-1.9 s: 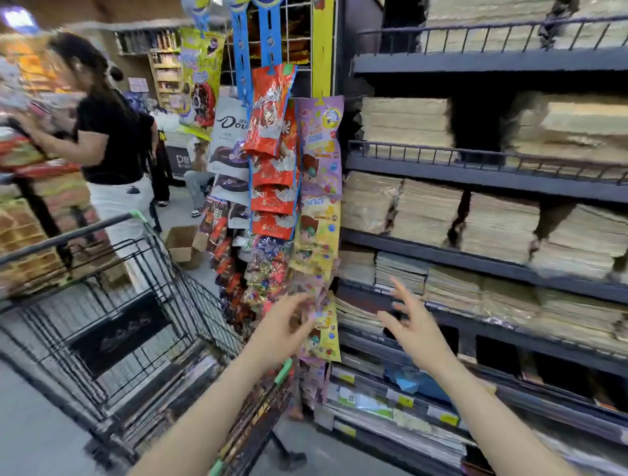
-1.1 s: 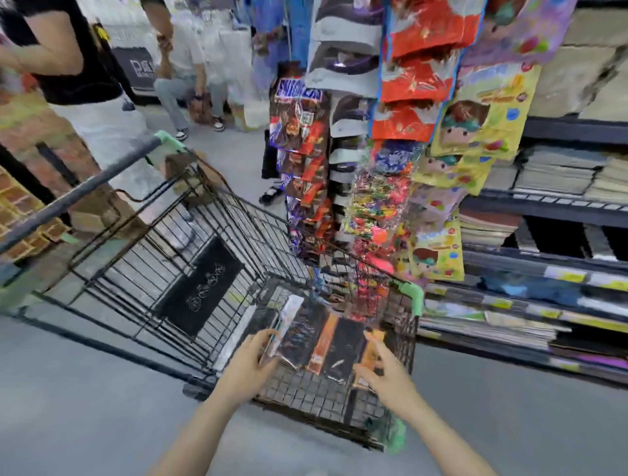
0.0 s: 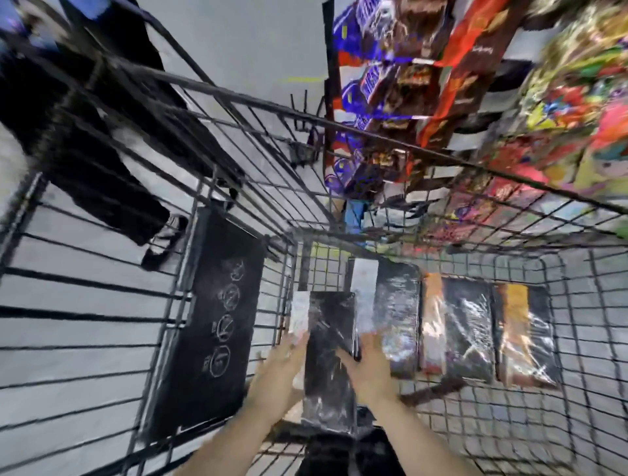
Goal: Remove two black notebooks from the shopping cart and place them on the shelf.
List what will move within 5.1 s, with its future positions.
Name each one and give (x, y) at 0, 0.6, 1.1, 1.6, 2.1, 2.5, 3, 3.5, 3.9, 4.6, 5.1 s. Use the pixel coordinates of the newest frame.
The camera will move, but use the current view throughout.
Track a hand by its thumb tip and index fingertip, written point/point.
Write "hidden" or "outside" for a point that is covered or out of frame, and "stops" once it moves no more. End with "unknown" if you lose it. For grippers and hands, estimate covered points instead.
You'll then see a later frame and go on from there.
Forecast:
black notebook with white 25K band: (324, 358) (427, 347) (443, 348) outside outside outside outside outside outside outside hidden
black notebook with white 25K band: hidden (330, 362) (346, 373) (463, 360) outside outside outside outside outside outside outside
left hand: (308, 386)/(302, 327) (338, 363)/(293, 323) (342, 356)/(319, 339) (465, 303)/(431, 269) outside outside outside outside outside outside outside
right hand: (335, 348)/(361, 331) (454, 340)/(467, 324) (466, 340)/(467, 340) outside outside outside outside outside outside outside outside

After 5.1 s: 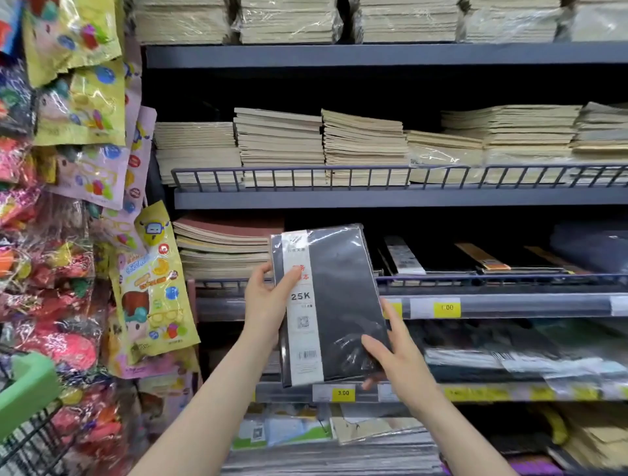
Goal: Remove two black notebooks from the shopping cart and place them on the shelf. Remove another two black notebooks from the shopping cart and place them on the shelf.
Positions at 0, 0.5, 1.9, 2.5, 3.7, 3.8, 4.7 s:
black notebook with white 25K band: (328, 304) (354, 255) (350, 251) stops
left hand: (298, 267)/(285, 262) (306, 277)/(295, 255) (274, 305)/(272, 291) (137, 253)/(153, 253) outside outside outside
right hand: (360, 335)/(375, 292) (384, 252)/(390, 241) (323, 309)/(321, 290) (255, 283)/(258, 276) outside outside outside

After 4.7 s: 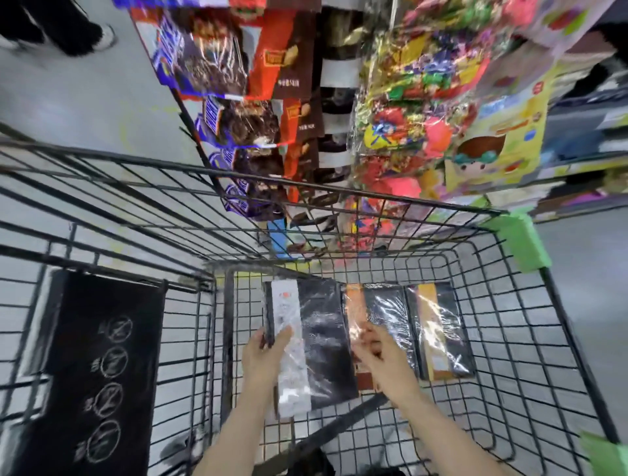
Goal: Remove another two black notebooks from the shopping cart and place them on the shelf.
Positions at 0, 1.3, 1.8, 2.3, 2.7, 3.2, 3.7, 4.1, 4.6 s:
black textured notebook with white band: (312, 343) (495, 330) outside outside outside outside outside hidden hidden
black textured notebook with white band: hidden (315, 326) outside outside outside (619, 109) (597, 116) outside outside
left hand: (292, 328)/(267, 326) (298, 290)/(261, 277) outside outside outside outside outside/(609, 94) outside outside
right hand: (348, 343)/(356, 319) (559, 329)/(551, 295) outside outside outside outside outside outside outside

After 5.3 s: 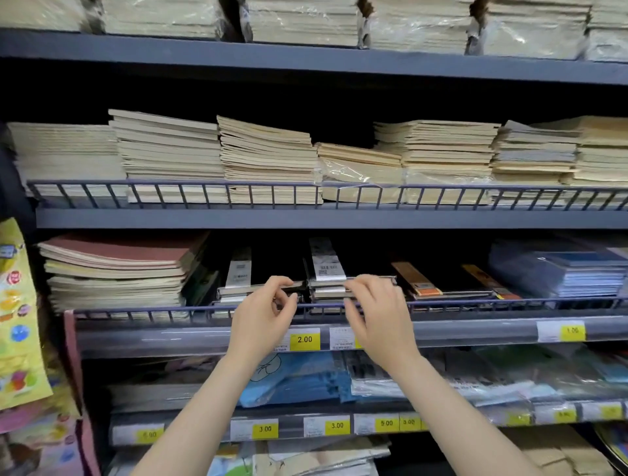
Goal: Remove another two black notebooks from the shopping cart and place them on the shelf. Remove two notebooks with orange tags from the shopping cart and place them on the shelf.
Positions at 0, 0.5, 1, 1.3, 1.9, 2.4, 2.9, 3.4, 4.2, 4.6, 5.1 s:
left hand: (293, 293)/(294, 282) (254, 311)/(237, 309) unknown
right hand: (348, 296)/(346, 283) (326, 325)/(315, 305) outside/(94, 374) unknown

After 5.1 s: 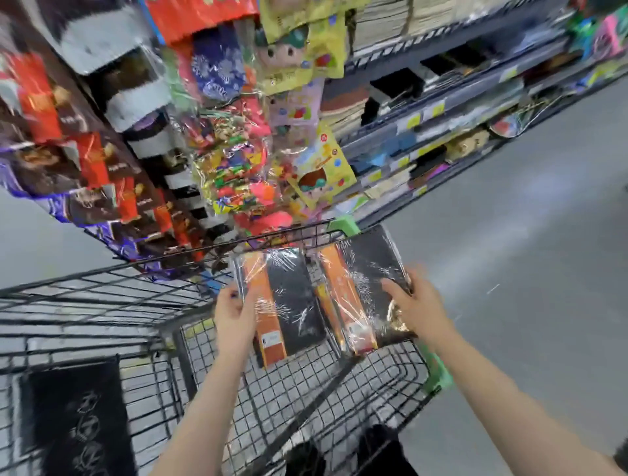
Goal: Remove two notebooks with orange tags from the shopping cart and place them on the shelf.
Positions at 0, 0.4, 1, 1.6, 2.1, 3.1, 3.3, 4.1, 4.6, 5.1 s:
black notebook with orange band: (365, 292) (494, 256) (589, 183) (583, 90) (579, 58) (477, 56) (475, 57) hidden hidden hidden
black notebook with orange band: (282, 304) (405, 248) (471, 202) (491, 121) (498, 110) (442, 91) (447, 93) (485, 51) (474, 53) (477, 55)
left hand: (259, 284)/(251, 284) (390, 224)/(379, 225) (463, 181)/(459, 181) (490, 91)/(474, 102) (505, 88)/(491, 97) (448, 84)/(453, 87) (453, 86)/(458, 88) (464, 73)/(458, 66) (463, 77)/(450, 69) (472, 83)/(462, 82)
right hand: (382, 280)/(387, 276) (509, 245)/(512, 239) (600, 168)/(600, 170) (600, 84)/(595, 81) (587, 53)/(579, 50) (486, 45)/(484, 30) (477, 51)/(480, 33) (505, 52)/(501, 38) (495, 46)/(491, 37) (501, 72)/(490, 71)

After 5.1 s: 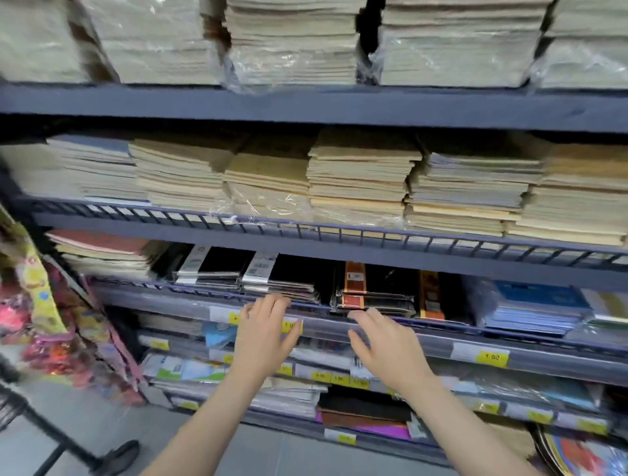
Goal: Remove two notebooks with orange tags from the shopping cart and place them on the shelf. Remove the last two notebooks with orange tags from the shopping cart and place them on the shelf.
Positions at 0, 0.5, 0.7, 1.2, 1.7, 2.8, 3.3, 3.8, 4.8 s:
left hand: (297, 317)/(287, 306) outside outside outside outside outside outside outside outside
right hand: (351, 332)/(351, 319) (347, 475)/(327, 430) outside outside outside outside outside outside outside

